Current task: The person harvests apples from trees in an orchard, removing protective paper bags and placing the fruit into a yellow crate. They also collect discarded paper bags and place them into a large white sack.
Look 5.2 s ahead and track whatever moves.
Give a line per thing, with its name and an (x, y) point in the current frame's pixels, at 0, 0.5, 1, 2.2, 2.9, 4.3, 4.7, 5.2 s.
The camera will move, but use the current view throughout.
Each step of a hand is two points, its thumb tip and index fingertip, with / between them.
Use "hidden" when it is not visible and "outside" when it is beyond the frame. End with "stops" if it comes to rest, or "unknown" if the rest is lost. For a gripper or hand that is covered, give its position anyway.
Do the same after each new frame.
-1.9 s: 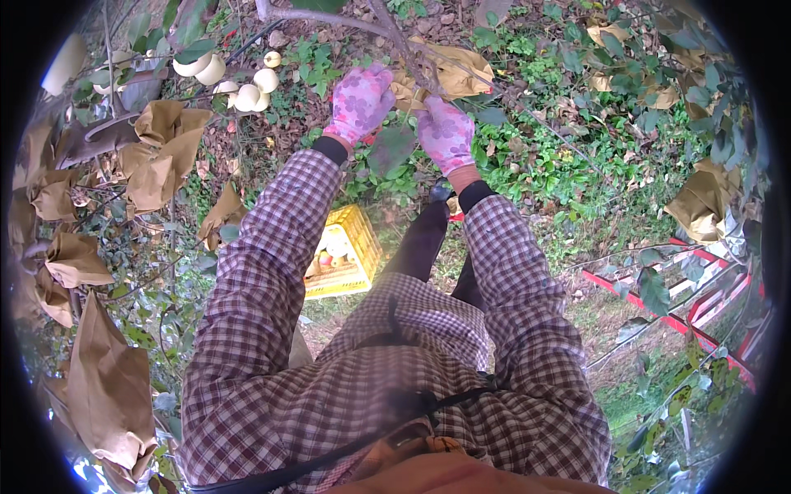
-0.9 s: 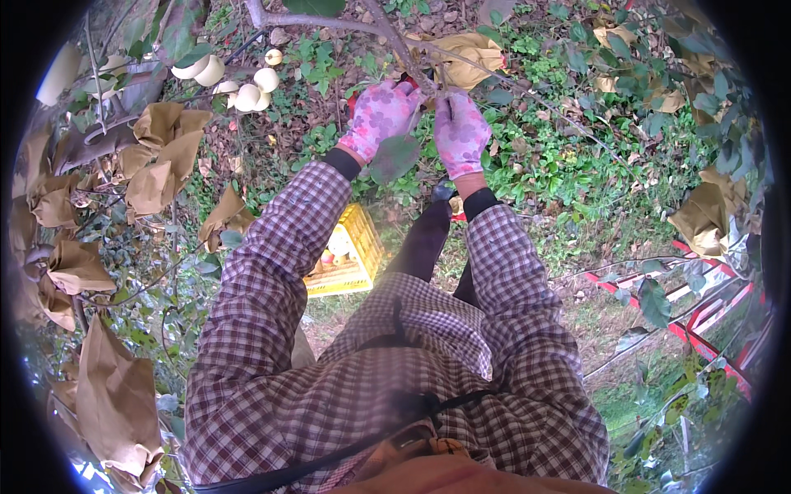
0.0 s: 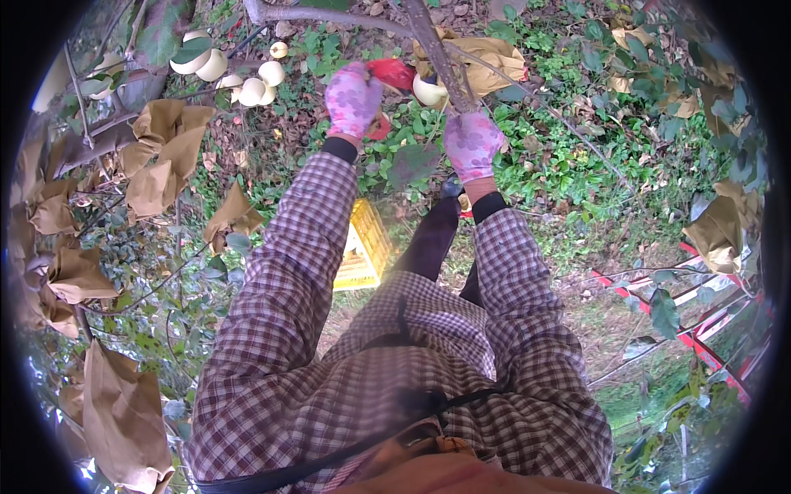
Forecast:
bunch of torn brown and red paper bags: (389, 77) (406, 116) (409, 126) (421, 249) (416, 294) (398, 218) (424, 216) (368, 181)
brown paper bag with red lining: (487, 64) (487, 64) (487, 64) (487, 64) (487, 64) (487, 64) (487, 64) (401, 76)
left hand: (372, 84)/(363, 81) (410, 86)/(409, 74) (411, 80)/(410, 73) (419, 215)/(420, 223) (403, 263)/(409, 255) (402, 150)/(405, 145) (428, 130)/(418, 113) (428, 112)/(414, 107)
right hand: (448, 117)/(453, 109) (475, 112)/(481, 104) (473, 105)/(476, 92) (438, 239)/(434, 226) (450, 204)/(457, 201) (554, 10)/outside (469, 62)/(436, 36) (440, 103)/(437, 88)

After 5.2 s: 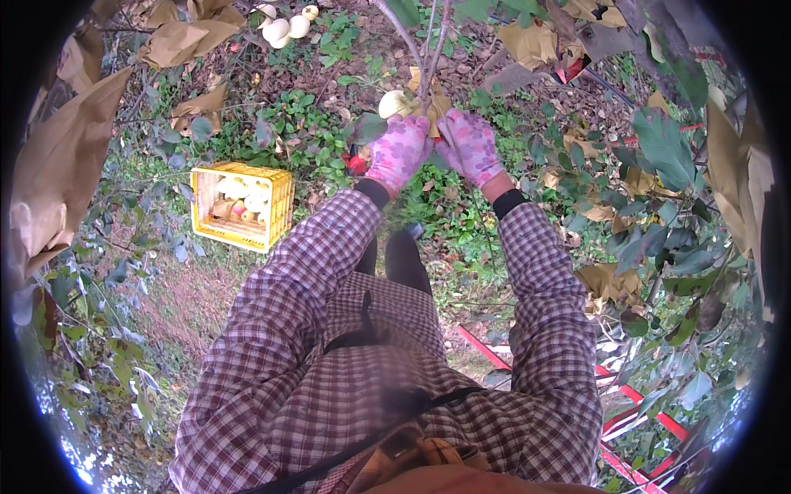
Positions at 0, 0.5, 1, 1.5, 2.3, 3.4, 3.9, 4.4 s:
bunch of torn brown and red paper bags: (357, 162) (393, 186) (392, 194) (387, 209) (323, 158) (370, 117) stops
brown paper bag with red lining: (434, 111) (445, 112) (432, 124) (422, 175) hidden hidden hidden hidden
brown paper bag with red lining: (415, 79) (415, 79) (415, 79) (415, 79) (415, 79) (431, 82) (437, 78) (412, 72)
left hand: (428, 140)/(421, 132) (417, 126)/(410, 119) (397, 139)/(390, 134) (407, 193)/(399, 190) (329, 122)/(324, 127) (420, 88)/(414, 82) (428, 94)/(431, 84) (395, 83)/(389, 76)
right hand: (440, 140)/(445, 130) (467, 118)/(472, 113) (463, 116)/(459, 109) (439, 170)/(437, 169) (490, 135)/(488, 131) (452, 100)/(453, 93) (437, 96)/(440, 83) (463, 103)/(459, 99)

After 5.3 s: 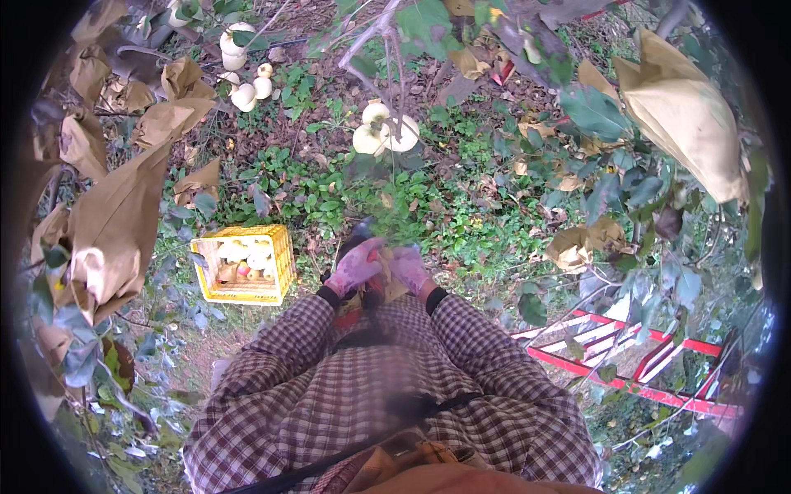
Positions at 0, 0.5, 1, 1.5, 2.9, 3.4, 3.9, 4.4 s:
bunch of torn brown and red paper bags: (377, 284) (439, 214) (449, 154) (446, 146) (427, 196) (439, 177) (454, 166) (450, 164)
brown paper bag with red lining: hidden hidden (480, 58) (482, 53) (459, 100) (481, 86) (493, 78) (504, 91)
left hand: (379, 265)/(384, 247) (462, 160)/(460, 139) (477, 87)/(459, 87) (455, 98)/(446, 93) (438, 129)/(428, 129) (455, 119)/(453, 112) (463, 105)/(462, 98) (435, 115)/(434, 113)
right hand: (385, 263)/(385, 258) (486, 165)/(491, 148) (503, 63)/(506, 43) (506, 91)/(510, 76) (492, 118)/(488, 108) (522, 107)/(519, 99) (521, 101)/(516, 94) (535, 111)/(529, 107)

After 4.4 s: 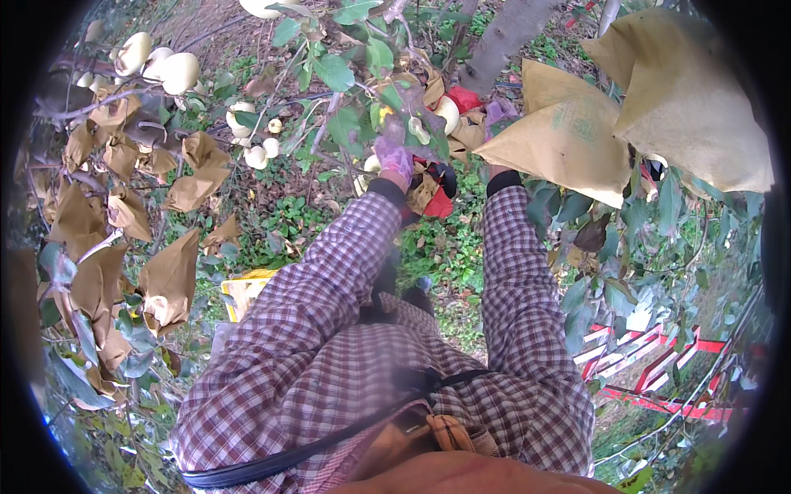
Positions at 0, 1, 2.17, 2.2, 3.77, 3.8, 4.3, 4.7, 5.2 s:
bunch of torn brown and red paper bags: (429, 191) (419, 194) (424, 225) (423, 223) (458, 436) (458, 436) (518, 438) (576, 412) (644, 367)
brown paper bag with red lining: (466, 117) (395, 113) hidden hidden hidden hidden hidden hidden hidden
left hand: (409, 151)/(409, 150) (420, 143)/(425, 145) (425, 233)/(433, 203) (426, 235)/(434, 204) (454, 445)/(470, 441) (456, 444)/(472, 440) (524, 444)/(536, 443) (594, 402)/(602, 395) (617, 356)/(616, 355)
right hand: (496, 129)/(492, 126) (440, 166)/(428, 148) (424, 224)/(432, 198) (419, 221)/(428, 195) (465, 446)/(476, 419) (466, 445)/(475, 422) (525, 433)/(534, 426) (587, 413)/(589, 405) (650, 365)/(650, 358)

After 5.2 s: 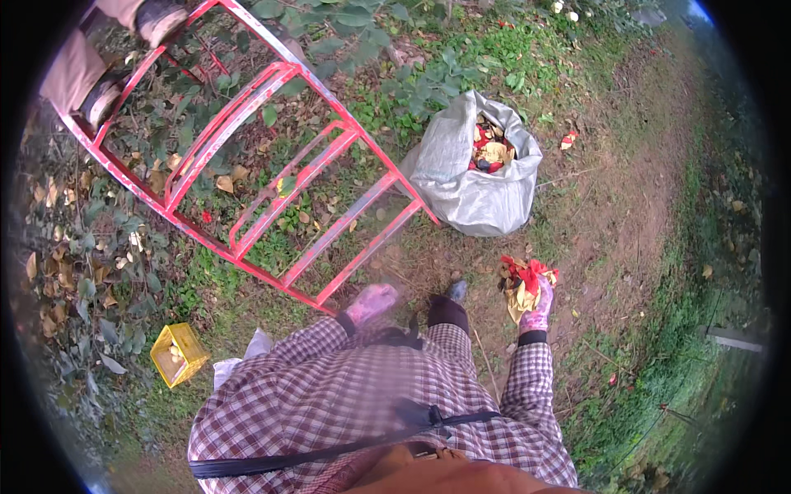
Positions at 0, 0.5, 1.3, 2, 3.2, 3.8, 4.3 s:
bunch of torn brown and red paper bags: (524, 287) (522, 159) (479, 130) (479, 130) hidden hidden hidden
left hand: (392, 299)/(395, 298) (419, 261)/(420, 259) (411, 179)/(413, 182) (259, 85)/(252, 87) (257, 96)/(255, 96) outside outside
right hand: (532, 275)/(525, 264) (529, 146)/(531, 146) (499, 105)/(496, 110) outside outside outside outside

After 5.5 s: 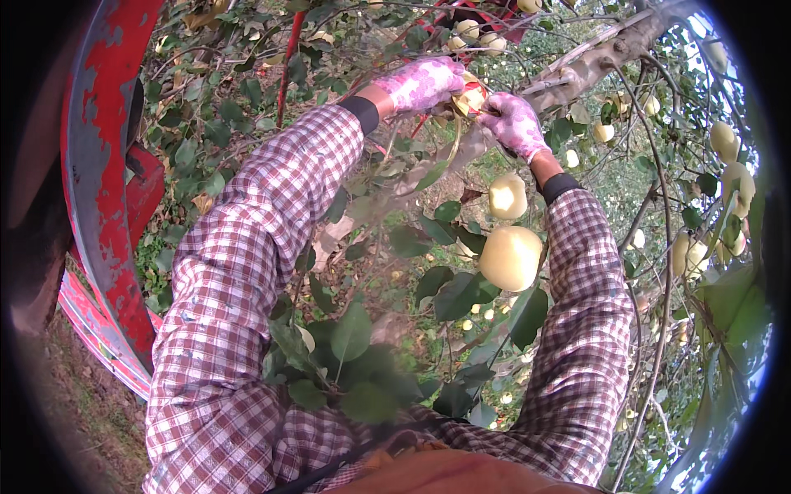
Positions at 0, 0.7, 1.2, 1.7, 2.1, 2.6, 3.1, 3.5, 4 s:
brown paper bag with red lining: (470, 96) (473, 93) (440, 93) (445, 93) (441, 95) (443, 103) (440, 97) (414, 75) (432, 124)
pale yellow apple: hidden hidden (466, 103) (466, 103) (466, 103) (472, 107) (469, 109) (472, 111) (505, 92)
left hand: (451, 95)/(456, 90) (455, 106)/(459, 98) (431, 90)/(426, 77) (436, 102)/(427, 92) (435, 102)/(439, 89) (442, 105)/(450, 93) (431, 102)/(431, 97) (386, 80)/(391, 76) (432, 109)/(416, 100)
right hand: (480, 120)/(485, 110) (476, 120)/(480, 111) (486, 125)/(486, 118) (498, 120)/(503, 117) (486, 102)/(490, 84) (465, 126)/(476, 85) (465, 126)/(472, 87) (468, 125)/(469, 86) (495, 100)/(503, 79)

